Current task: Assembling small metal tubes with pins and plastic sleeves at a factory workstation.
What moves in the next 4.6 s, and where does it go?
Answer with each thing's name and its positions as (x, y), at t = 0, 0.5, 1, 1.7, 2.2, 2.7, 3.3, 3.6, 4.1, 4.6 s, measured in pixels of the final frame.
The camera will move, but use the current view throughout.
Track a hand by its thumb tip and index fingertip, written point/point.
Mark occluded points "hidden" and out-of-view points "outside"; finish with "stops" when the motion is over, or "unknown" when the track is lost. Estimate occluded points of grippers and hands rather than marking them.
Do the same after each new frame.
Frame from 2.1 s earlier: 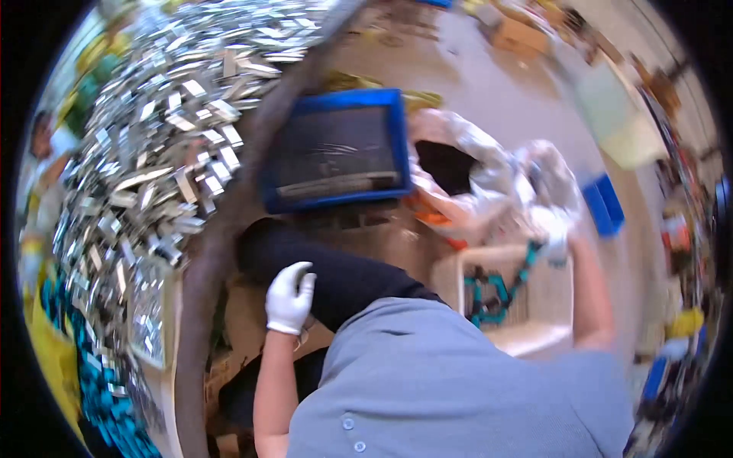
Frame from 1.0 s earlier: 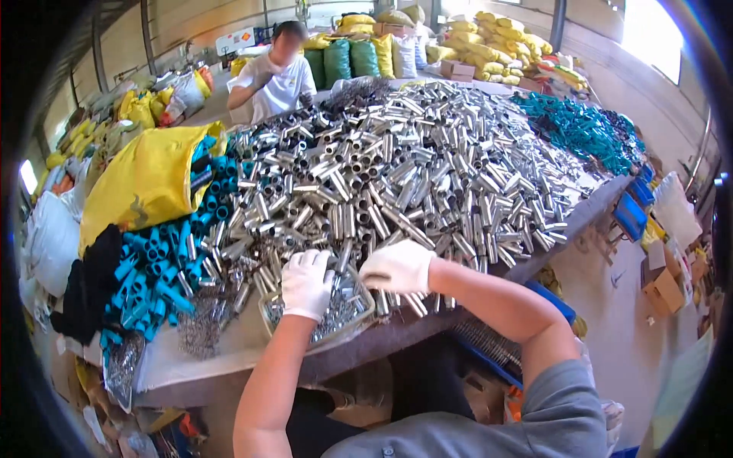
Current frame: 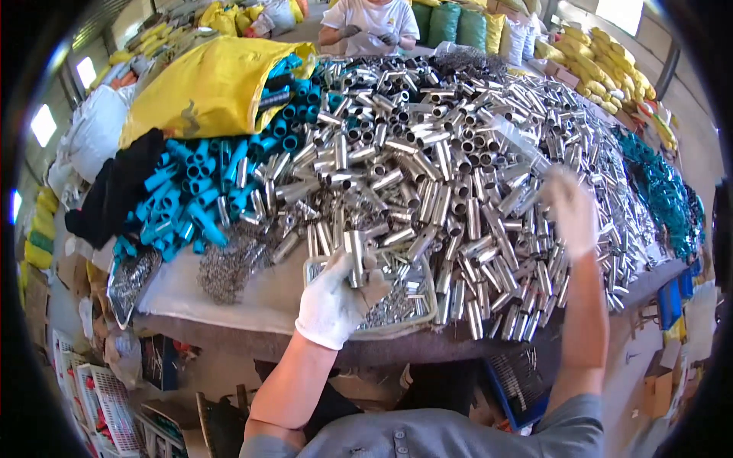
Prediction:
short wide steel tube: (355, 258) (316, 336) (312, 344) (317, 342) hidden hidden hidden hidden hidden hidden
long steel tube with holes: (519, 142) (373, 340) (341, 371) (342, 378) (396, 385) (414, 388) (406, 381) (406, 382) (403, 383) (408, 386)
left hand: (339, 254)/(355, 245) (322, 342)/(317, 326) (292, 331)/(311, 321) (318, 346)/(335, 337) (387, 379)/(407, 370) (412, 391)/(421, 374) (405, 384)/(409, 369) (405, 384)/(407, 368) (403, 385)/(404, 368) (405, 386)/(410, 372)
right hand: (551, 185)/(542, 173) (438, 345)/(428, 333) (397, 360)/(382, 355) (401, 358)/(383, 358) (417, 365)/(402, 352) (464, 368)/(461, 360) (491, 338)/(490, 341) (490, 339)/(488, 341) (483, 337)/(483, 339) (482, 334)/(483, 334)

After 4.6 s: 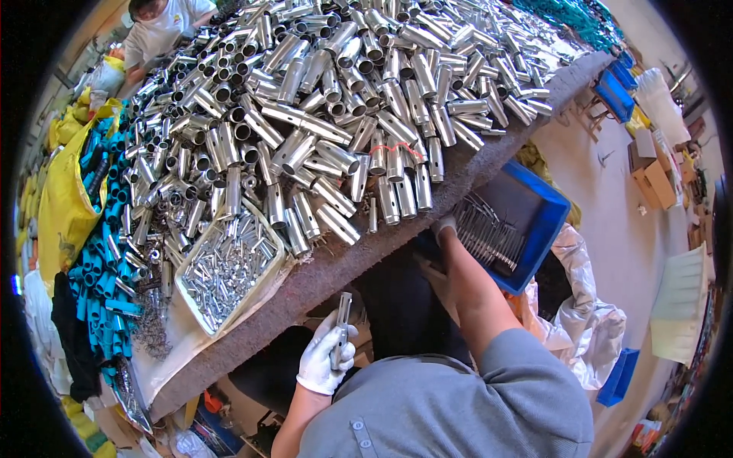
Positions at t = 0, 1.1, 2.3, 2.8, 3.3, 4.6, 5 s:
long steel tube with holes: (341, 327) (334, 336) (335, 330) (300, 361) (308, 368) (291, 363) (248, 367)
thin flat metal rod: hidden hidden (485, 219) (340, 292) (322, 334) hidden hidden
left hand: (333, 332)/(337, 312) (330, 339)/(333, 319) (327, 337)/(340, 312) (288, 368)/(305, 345) (300, 370)/(320, 350) (285, 370)/(296, 349) (243, 374)/(246, 354)
right hand: (420, 216)/(424, 215) (446, 222)/(455, 221) (464, 241)/(461, 234) (370, 277)/(355, 270) (330, 340)/(320, 330) (287, 323)/(286, 322) (161, 220)/(162, 213)

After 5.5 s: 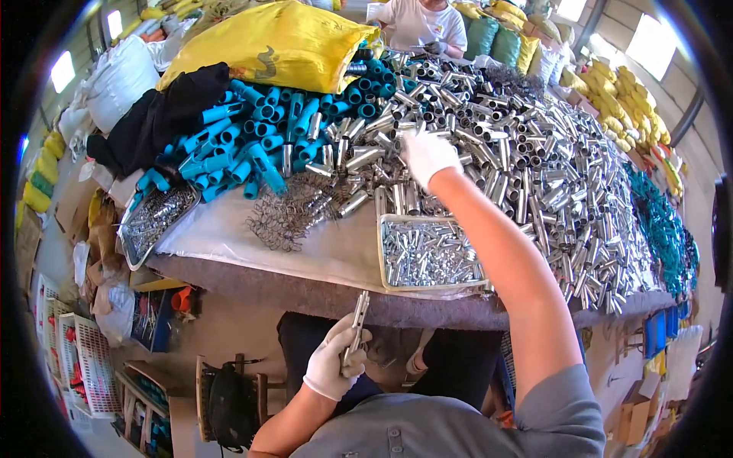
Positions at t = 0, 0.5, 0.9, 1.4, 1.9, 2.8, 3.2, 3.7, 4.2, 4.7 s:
long steel tube with holes: (356, 326) (367, 323) (363, 327) (369, 325) (337, 333) (368, 334) (394, 363) (401, 369) (412, 370) (392, 347)
teal slotted plastic sleeve: (268, 169) (268, 169) (268, 169) (268, 169) (268, 169) (431, 272) (446, 333) (436, 353) (421, 365) (403, 336)
left hand: (352, 331)/(362, 318) (359, 327)/(370, 312) (357, 330)/(369, 313) (362, 331)/(377, 315) (334, 339)/(343, 325) (355, 332)/(373, 323) (399, 357)/(417, 346) (406, 349)/(416, 353) (418, 354)/(428, 353) (387, 336)/(404, 333)
right hand: (413, 147)/(418, 142) (456, 151)/(451, 146) (447, 139)/(442, 131) (424, 265)/(411, 261) (335, 256)/(326, 252) (433, 268)/(427, 262) (456, 331)/(446, 310) (456, 318)/(441, 331) (436, 326)/(417, 328) (447, 274)/(441, 266)

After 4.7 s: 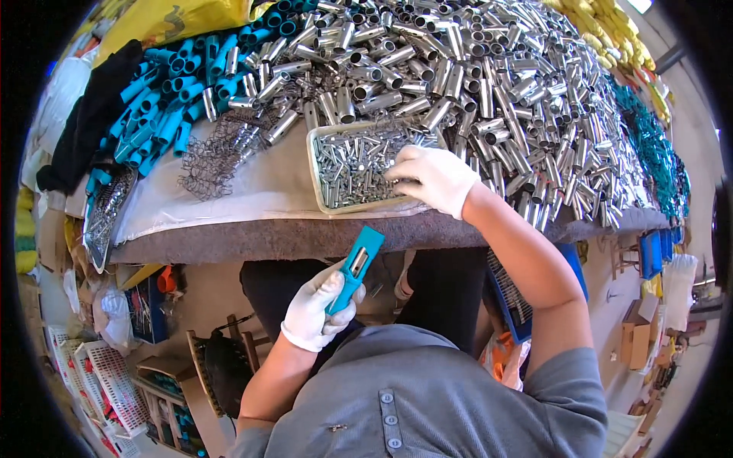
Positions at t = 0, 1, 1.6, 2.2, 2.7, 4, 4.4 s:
long steel tube with holes: (347, 284) (350, 282) (363, 276) (352, 293) (342, 310) (368, 290) (350, 286)
teal slotted plastic sleeve: (355, 269) (356, 265) (365, 259) (371, 264) (334, 268) (365, 246) (342, 248)
left hand: (336, 272)/(361, 263) (346, 270)/(362, 255) (356, 266)/(363, 250) (375, 289)/(362, 257) (324, 264)/(344, 264) (354, 245)/(373, 239) (352, 253)/(354, 242)
right hand: (401, 186)/(394, 178) (375, 272)/(375, 260) (378, 270)/(376, 261) (382, 275)/(369, 257) (393, 183)/(394, 178) (379, 250)/(379, 245) (375, 231)/(371, 225)

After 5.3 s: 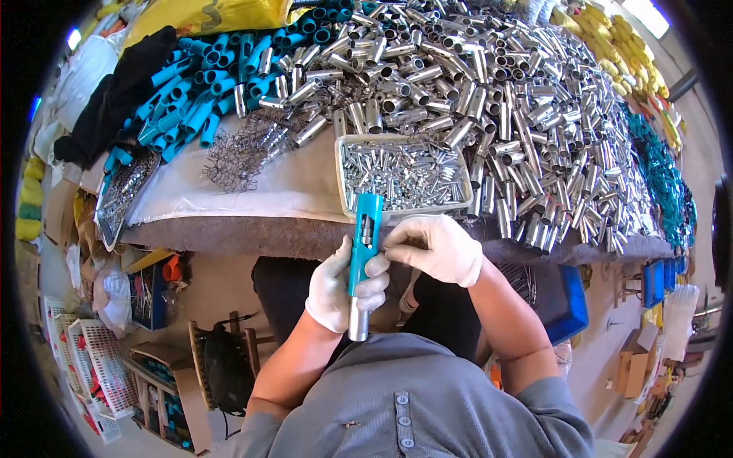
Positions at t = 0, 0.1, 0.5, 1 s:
long steel tube with holes: (361, 292) (364, 297) (366, 301) (372, 313)
teal slotted plastic sleeve: (364, 244) (371, 249) (377, 254) (381, 273)
left hand: (340, 236)/(373, 241) (348, 239)/(381, 247) (358, 245)/(389, 251) (359, 260)/(397, 276)
right hand: (393, 255)/(390, 247) (395, 258)/(392, 253) (399, 268)/(395, 261) (396, 275)/(397, 278)

